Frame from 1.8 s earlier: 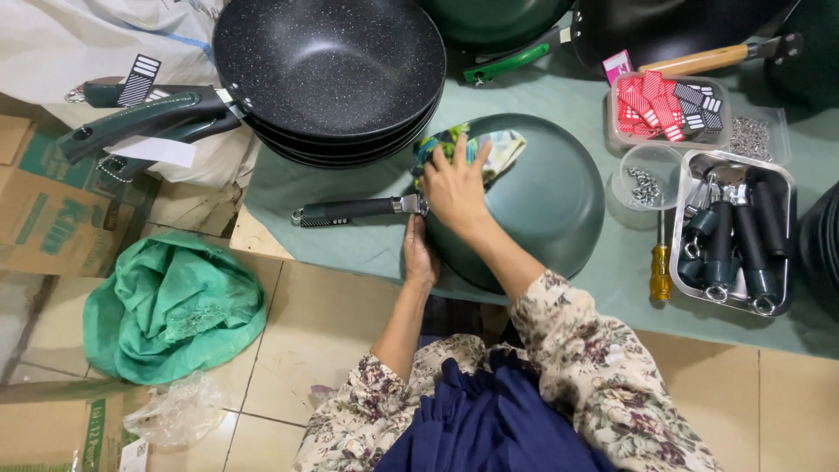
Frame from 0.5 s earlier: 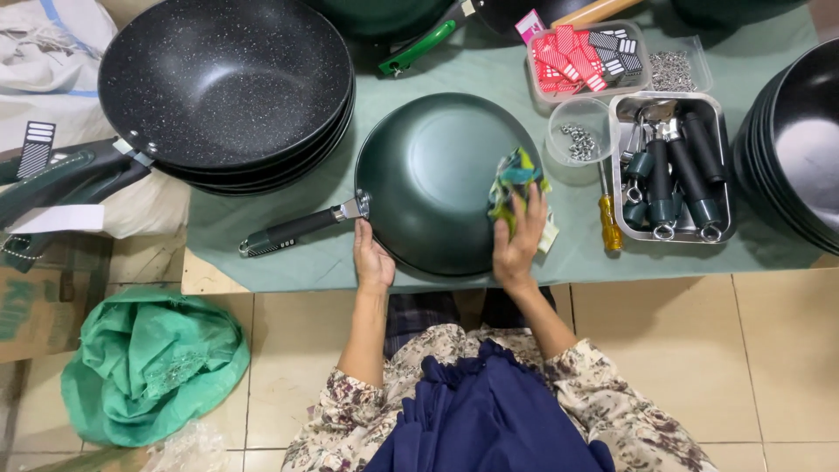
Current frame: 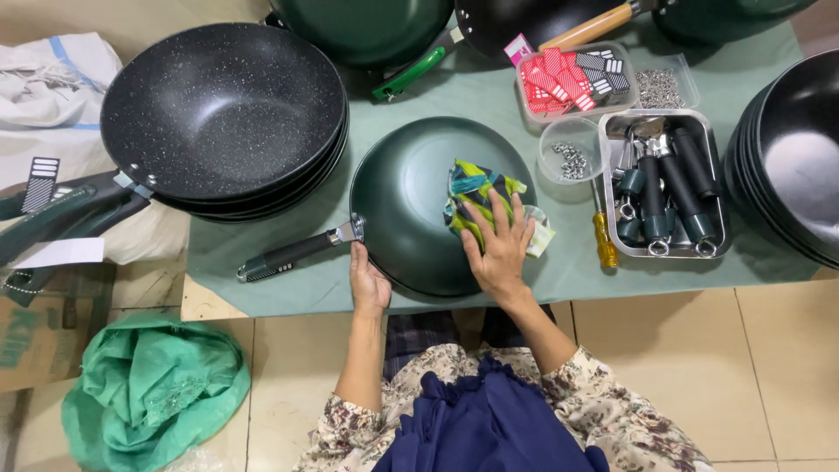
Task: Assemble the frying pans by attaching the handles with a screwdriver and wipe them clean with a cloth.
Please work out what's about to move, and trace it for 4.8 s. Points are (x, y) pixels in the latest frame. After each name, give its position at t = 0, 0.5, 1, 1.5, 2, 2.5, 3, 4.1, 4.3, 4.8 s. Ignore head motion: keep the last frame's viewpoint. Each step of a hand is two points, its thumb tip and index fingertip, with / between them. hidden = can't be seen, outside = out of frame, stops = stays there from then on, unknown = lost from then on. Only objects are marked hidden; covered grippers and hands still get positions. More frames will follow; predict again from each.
green and yellow patterned cloth: (488, 201) (466, 112) (388, 181) (472, 130) (449, 207) (420, 150) (435, 246) (507, 160) (479, 127) (393, 200)
right hand: (462, 232)/(465, 205) (428, 99)/(440, 111) (365, 226)/(355, 208) (448, 141)/(450, 120) (425, 246)/(416, 215) (381, 178)/(381, 157) (410, 283)/(396, 267) (501, 176)/(504, 152) (475, 129)/(472, 119) (369, 245)/(361, 228)

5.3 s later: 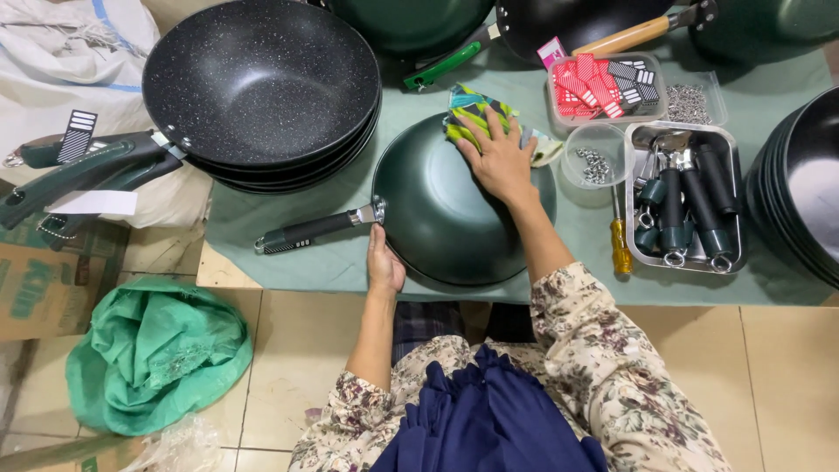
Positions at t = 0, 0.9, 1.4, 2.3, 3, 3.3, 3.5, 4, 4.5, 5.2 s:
green and yellow patterned cloth: (490, 123) (483, 110) (424, 129) (417, 182) (537, 167) (500, 113) (480, 109) (405, 161) (380, 187) (531, 90)
left hand: (376, 224)/(381, 215) (377, 225)/(381, 216) (375, 227)/(381, 218) (376, 225)/(379, 216) (377, 224)/(382, 216) (376, 224)/(382, 215) (375, 227)/(382, 217) (359, 212)/(373, 209) (366, 235)/(378, 229) (345, 245)/(367, 244)
right hand: (460, 140)/(460, 120) (473, 105)/(475, 105) (377, 145)/(392, 146) (385, 218)/(383, 199) (529, 186)/(534, 162) (500, 110)/(499, 109) (460, 103)/(464, 103) (376, 203)/(377, 186) (367, 239)/(349, 218) (520, 90)/(511, 89)

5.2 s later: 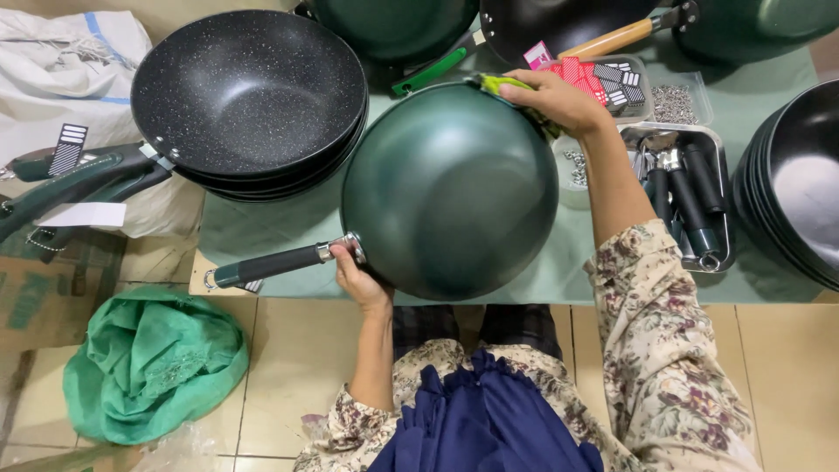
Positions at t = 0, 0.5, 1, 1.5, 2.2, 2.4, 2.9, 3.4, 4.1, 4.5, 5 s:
dark green frying pan with black handle: (450, 193) (454, 162) (460, 195) (465, 189) (470, 190) stops
green and yellow patterned cloth: (511, 92) (583, 103) (574, 175) (563, 191) (511, 218) (489, 218) (437, 137) (474, 161) (383, 212) (455, 95) (504, 205)
left hand: (333, 248)/(354, 247) (330, 215)/(352, 203) (332, 215)/(346, 189) (363, 207)/(363, 186) (342, 227)/(345, 212) (320, 244)/(327, 231) (297, 251)/(308, 236) stops
right hand: (500, 91)/(492, 91) (574, 120)/(553, 82) (573, 196)/(568, 177) (579, 201)/(569, 202) (515, 237)/(509, 201) (480, 260)/(459, 234) (416, 172)/(410, 132) (466, 194)/(448, 168) (379, 244)/(354, 223) (443, 132)/(425, 92) (483, 243)/(482, 207)

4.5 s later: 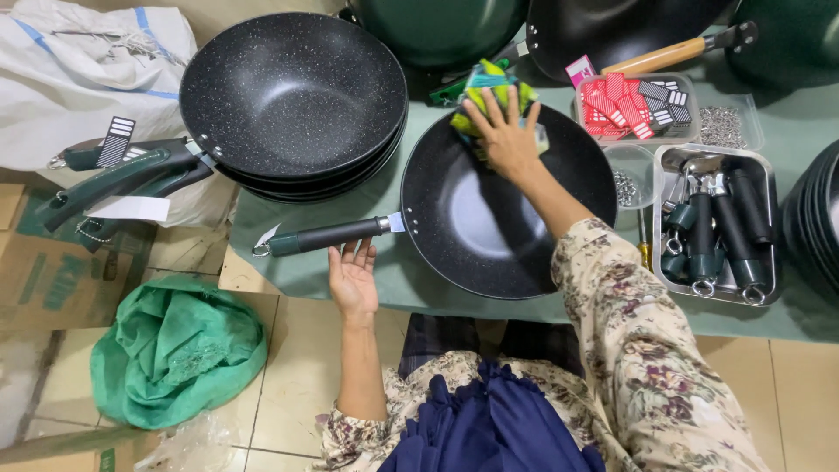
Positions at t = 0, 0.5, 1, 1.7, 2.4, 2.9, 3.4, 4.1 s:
green and yellow patterned cloth: (496, 105) (535, 218) (485, 168) (531, 255) (472, 243) (392, 206) (262, 235) (357, 218)
left hand: (330, 249)/(344, 235) (328, 247)/(341, 237) (328, 249)/(341, 238) (327, 249)/(341, 239) (329, 250)/(342, 239) (258, 279)/(280, 255) (240, 289)/(275, 246) (250, 284)/(280, 250)
right hand: (479, 141)/(465, 101) (511, 255)/(512, 218) (455, 204)/(463, 170) (504, 288)/(498, 272) (484, 274)/(460, 258) (415, 243)/(383, 215) (273, 271)/(247, 263) (369, 243)/(338, 234)

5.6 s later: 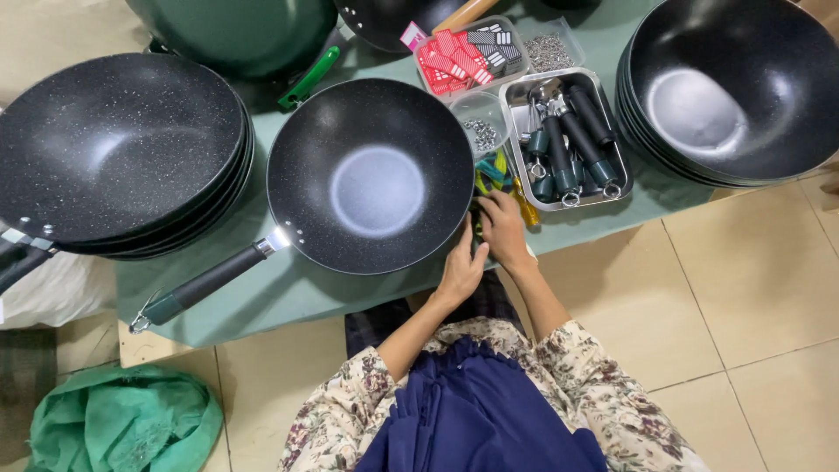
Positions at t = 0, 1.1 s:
dark green frying pan with black handle: (370, 177) (374, 209)
left hand: (486, 244)/(470, 214) (255, 323)/(230, 305)
right hand: (483, 209)/(480, 199) (470, 235)/(475, 203)

